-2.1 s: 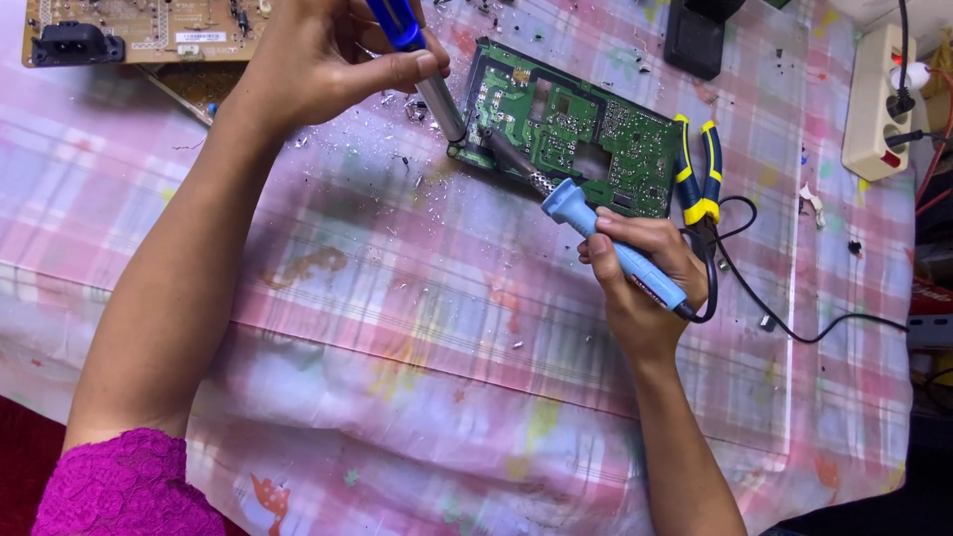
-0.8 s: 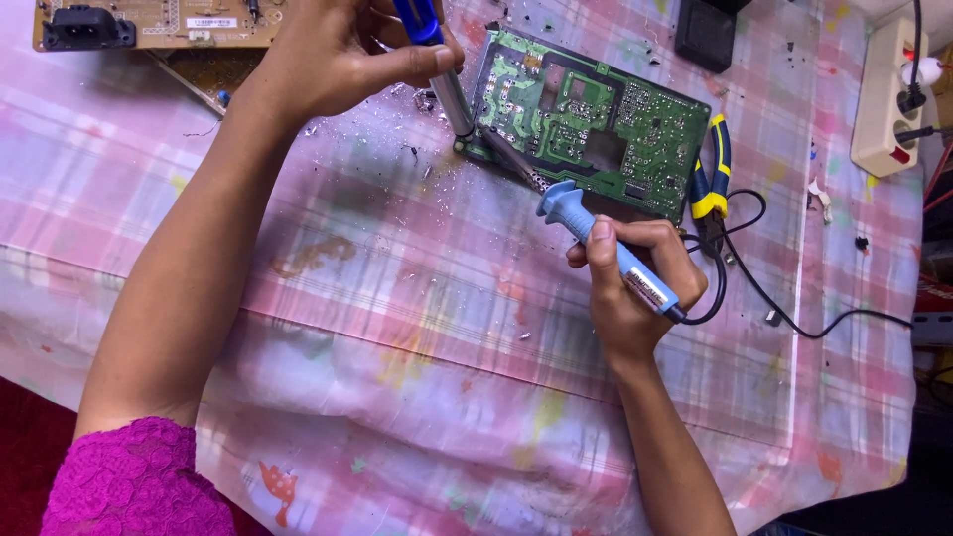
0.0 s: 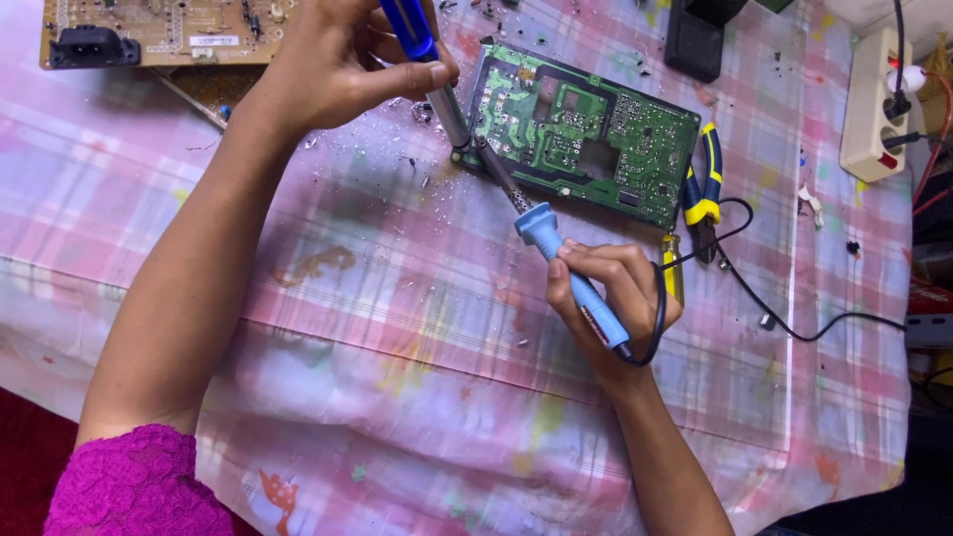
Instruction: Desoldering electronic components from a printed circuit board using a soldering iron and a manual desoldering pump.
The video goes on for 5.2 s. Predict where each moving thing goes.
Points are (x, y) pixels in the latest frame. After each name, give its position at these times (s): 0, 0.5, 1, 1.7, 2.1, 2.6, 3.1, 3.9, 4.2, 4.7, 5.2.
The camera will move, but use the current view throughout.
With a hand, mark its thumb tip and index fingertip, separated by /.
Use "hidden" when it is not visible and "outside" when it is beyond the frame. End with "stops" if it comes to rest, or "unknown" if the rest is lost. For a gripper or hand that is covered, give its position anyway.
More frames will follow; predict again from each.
light blue soldering iron: (546, 241) (564, 232) (565, 233) (565, 232) (567, 232) (567, 233) (597, 178) (523, 250) (508, 260) (523, 260) (571, 237)
right hand: (557, 257)/(570, 265) (581, 244)/(590, 249) (581, 247)/(590, 250) (581, 247)/(591, 247) (586, 245)/(593, 244) (586, 245)/(596, 245) (607, 167)/(617, 179) (518, 293)/(522, 274) (507, 297)/(498, 292) (518, 303)/(523, 280) (593, 255)/(596, 251)

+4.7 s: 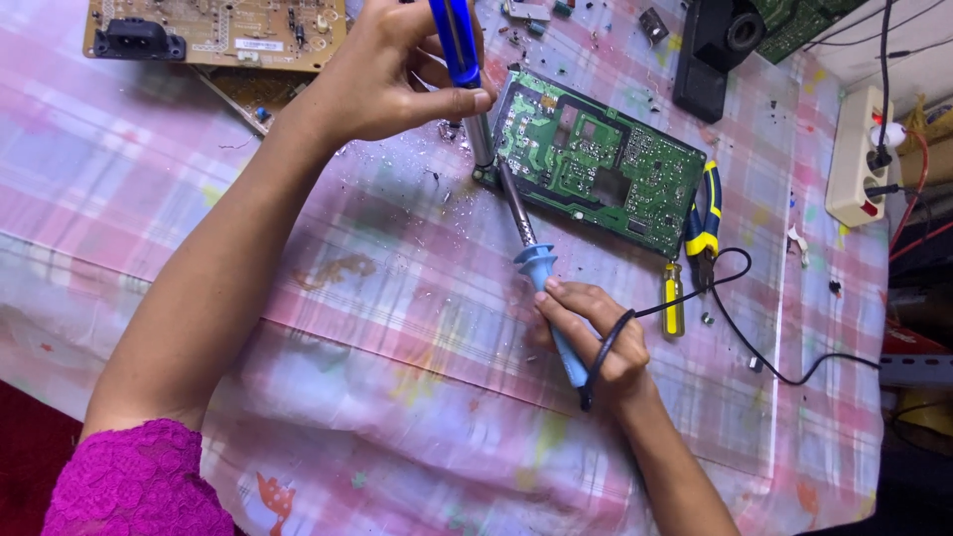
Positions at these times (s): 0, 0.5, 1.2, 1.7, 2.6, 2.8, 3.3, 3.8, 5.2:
light blue soldering iron: (542, 278) (586, 259) (656, 138) (665, 150) (650, 152) (647, 154) (643, 163) (650, 150) (649, 119)
right hand: (534, 320)/(541, 297) (605, 278)/(608, 274) (707, 122)/(696, 132) (703, 129)/(693, 141) (679, 133)/(673, 143) (675, 136)/(663, 143) (660, 145)/(655, 152) (692, 124)/(687, 144) (643, 101)/(654, 107)

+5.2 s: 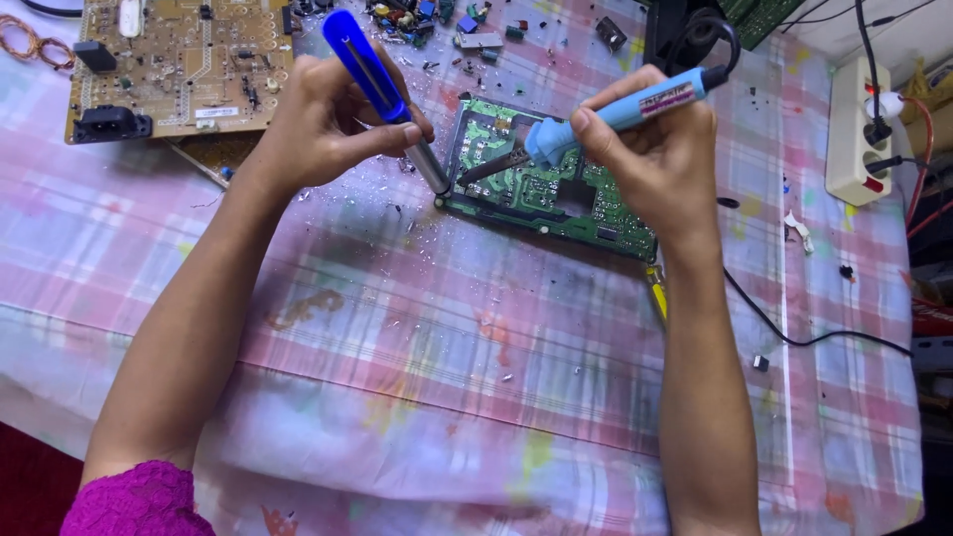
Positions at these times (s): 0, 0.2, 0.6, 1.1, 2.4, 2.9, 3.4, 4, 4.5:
light blue soldering iron: (578, 130) (572, 117) (561, 99) (549, 99) (533, 153) (453, 289) (546, 256) (589, 226) (578, 231)
blue and silver desoldering pump: (395, 112) (395, 112) (399, 112) (400, 113) (369, 96) (373, 93) (378, 97) (380, 101) (384, 108)
left hand: (424, 133)/(406, 102) (425, 130)/(406, 99) (430, 135)/(411, 97) (431, 135)/(408, 99) (413, 113)/(383, 84) (411, 102)/(385, 74) (417, 112)/(392, 83) (416, 110)/(394, 89) (417, 125)/(393, 94)
right hand: (568, 114)/(582, 118) (566, 97)/(578, 99) (551, 70)/(570, 73) (524, 87)/(541, 81) (501, 134)/(527, 150) (436, 308)/(441, 312) (540, 276)/(546, 293) (613, 225)/(618, 232) (603, 227)/(608, 235)

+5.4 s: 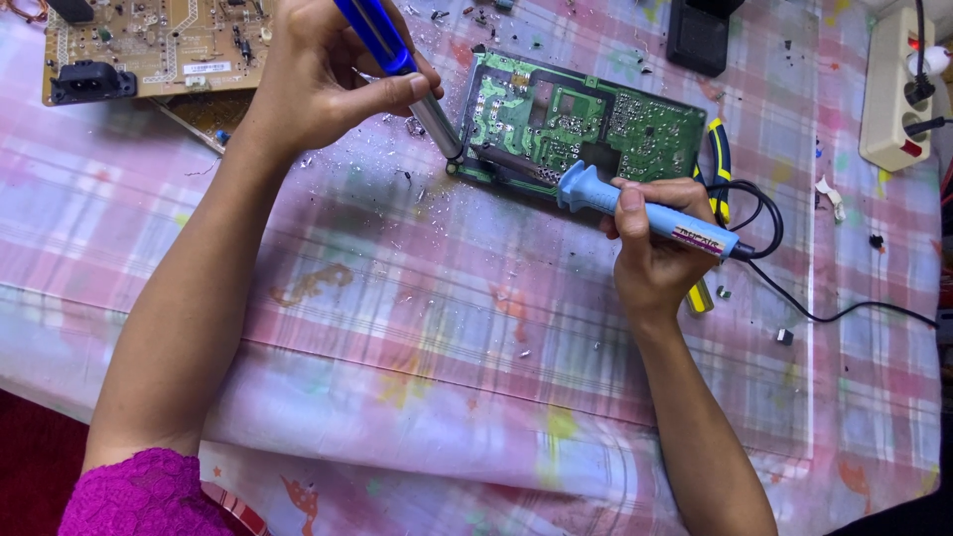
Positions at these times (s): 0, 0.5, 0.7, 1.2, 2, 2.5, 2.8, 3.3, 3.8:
light blue soldering iron: (605, 197) (586, 142) (579, 103) (572, 71) (630, 129) (615, 129) (612, 130) (611, 134) (611, 149)
blue and silver desoldering pump: (398, 64) (399, 65) (401, 64) (398, 63) (388, 52) (373, 41) (380, 54) stops
left hand: (435, 85)/(407, 50) (436, 86)/(406, 52) (437, 85)/(407, 49) (439, 83)/(406, 51) (430, 73)/(397, 39) (416, 54)/(385, 25) (420, 65)/(390, 34) stops
right hand: (632, 189)/(634, 199) (592, 124)/(606, 135) (567, 75)/(593, 92) (554, 31)/(571, 37) (673, 98)/(668, 125) (656, 101)/(652, 127) (653, 102)/(649, 126) (637, 120)/(635, 125) (629, 144)/(631, 143)

